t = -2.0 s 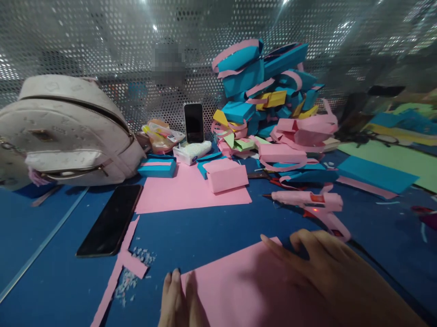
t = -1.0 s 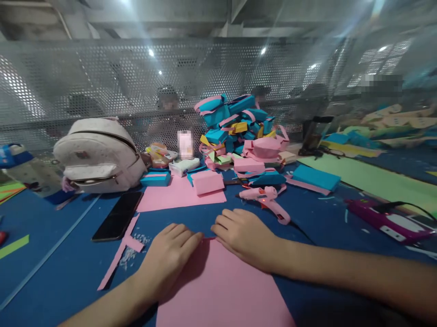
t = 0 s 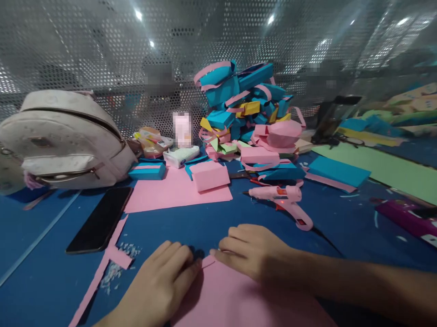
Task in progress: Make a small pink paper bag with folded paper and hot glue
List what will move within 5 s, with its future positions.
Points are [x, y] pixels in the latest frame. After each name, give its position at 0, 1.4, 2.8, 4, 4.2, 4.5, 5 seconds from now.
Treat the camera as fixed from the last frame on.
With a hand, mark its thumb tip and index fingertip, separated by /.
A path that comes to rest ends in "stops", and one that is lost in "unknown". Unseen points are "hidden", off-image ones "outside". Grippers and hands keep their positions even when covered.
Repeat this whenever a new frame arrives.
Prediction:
pink paper sheet: [236, 300] [235, 296] hidden outside outside outside outside
left hand: [194, 262]/[197, 271] [152, 302]/[177, 282] [234, 325]/[228, 300] outside/[214, 326] outside outside [222, 319]/[209, 321]
right hand: [223, 254]/[218, 254] [270, 240]/[257, 228] outside outside outside outside outside/[224, 323]

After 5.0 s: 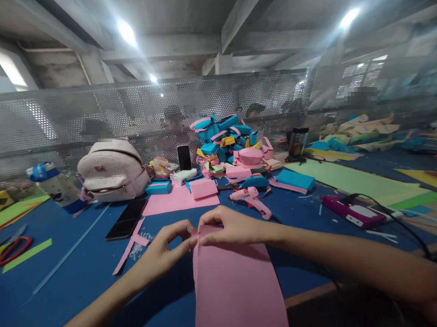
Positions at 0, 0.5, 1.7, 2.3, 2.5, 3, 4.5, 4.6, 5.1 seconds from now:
pink paper sheet: [236, 283] [235, 283] [226, 251] [213, 235] [212, 236] [213, 236] stops
narrow pink paper strip: hidden hidden [193, 248] [185, 224] [183, 234] stops
left hand: [198, 235]/[194, 243] [202, 238]/[197, 244] [200, 236]/[194, 246] [191, 218]/[187, 231] [188, 225]/[184, 235] [189, 226]/[183, 232] [185, 240]/[184, 237] stops
right hand: [200, 243]/[200, 240] [200, 238]/[203, 237] [215, 240]/[224, 240] [216, 227]/[218, 232] [216, 227]/[221, 235] [216, 227]/[219, 235] [217, 228]/[221, 233] [218, 228]/[219, 232] [216, 223]/[218, 232]

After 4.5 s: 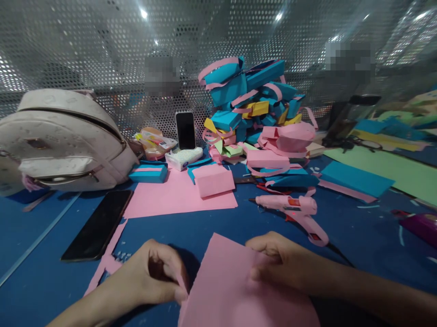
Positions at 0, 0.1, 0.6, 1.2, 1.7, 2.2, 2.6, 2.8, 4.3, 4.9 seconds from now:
narrow pink paper strip: [183, 289] [184, 283] [182, 285] [181, 274] [177, 279] [149, 290] [149, 296] [159, 280] [170, 279] [148, 310]
left hand: [186, 299]/[184, 289] [187, 302]/[186, 287] [187, 304]/[183, 295] [185, 315]/[184, 300] [183, 320]/[181, 307] outside/[179, 315] outside/[177, 324] outside/[179, 321] outside outside
right hand: [249, 282]/[250, 281] [250, 281]/[247, 278] [248, 275]/[244, 277] [250, 277]/[244, 274] [248, 272]/[243, 272] [249, 271]/[244, 273] [248, 269]/[243, 272] [248, 270]/[244, 273] [250, 272]/[242, 272] [251, 270]/[241, 270]

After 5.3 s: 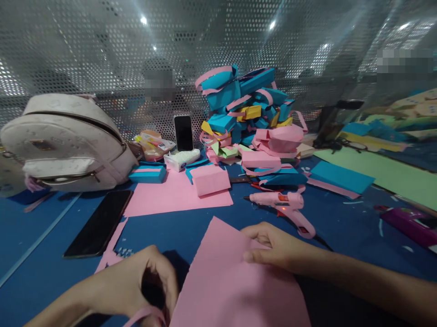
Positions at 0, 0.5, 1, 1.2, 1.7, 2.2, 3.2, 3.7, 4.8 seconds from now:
pink paper sheet: [236, 286] [235, 324] [240, 314] outside [260, 322] outside outside outside outside
narrow pink paper strip: [149, 312] [116, 308] outside outside outside outside outside outside outside
left hand: outside/[175, 323] outside/[155, 324] [174, 322]/[167, 311] outside outside outside outside outside outside
right hand: [244, 263]/[228, 255] [251, 270]/[232, 251] [274, 277]/[279, 280] [292, 281]/[318, 305] [292, 269]/[313, 294] [302, 277]/[326, 307] [311, 277]/[346, 314] [321, 289]/[354, 324] [338, 296]/outside

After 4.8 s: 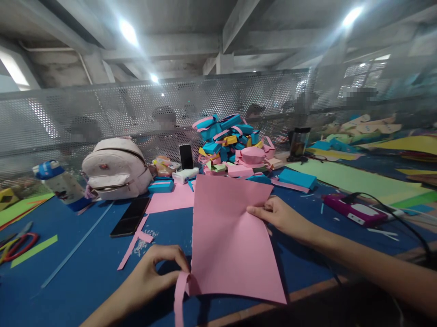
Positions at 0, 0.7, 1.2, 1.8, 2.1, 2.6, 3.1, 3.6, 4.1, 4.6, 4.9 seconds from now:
pink paper sheet: [234, 238] [237, 240] [235, 232] [198, 286] [177, 290] [195, 288] [192, 272] [198, 268] [203, 262] [202, 260] [202, 257]
narrow pink paper strip: [180, 286] [184, 289] [182, 276] [164, 234] [196, 241] [207, 245] [213, 255] [214, 257] [214, 255] [211, 250] [211, 252]
left hand: [191, 270]/[188, 281] [198, 279]/[194, 287] [198, 266]/[190, 272] [165, 203]/[162, 186] [208, 225]/[213, 190] [211, 232]/[197, 239] [207, 228]/[201, 243] [209, 227]/[201, 242] [210, 226]/[202, 239] stops
right hand: [245, 207]/[264, 227] [247, 207]/[260, 223] [248, 204]/[256, 216] outside/[288, 310] [216, 215]/[217, 225] [209, 231]/[214, 232] [209, 227]/[215, 235] [211, 228]/[219, 234] [207, 227]/[215, 231] [207, 225]/[213, 229] [208, 230]/[212, 229]

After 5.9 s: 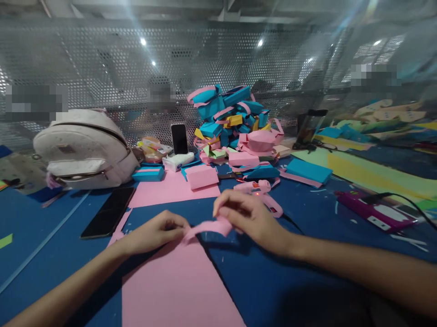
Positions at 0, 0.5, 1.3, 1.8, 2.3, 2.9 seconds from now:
pink paper sheet: [179, 289] [208, 309] [229, 260] [215, 261] [213, 253] [209, 255]
narrow pink paper strip: [208, 226] [185, 213] [177, 179] stops
left hand: [193, 230]/[186, 243] [197, 234]/[195, 224] [181, 212]/[176, 203] [171, 297]/[185, 292] [192, 291]/[192, 306] [198, 292]/[195, 299]
right hand: [217, 210]/[218, 217] [193, 172]/[192, 171] [222, 209]/[224, 211] [236, 290]/[238, 297] [233, 281]/[235, 286] [232, 274]/[233, 282]

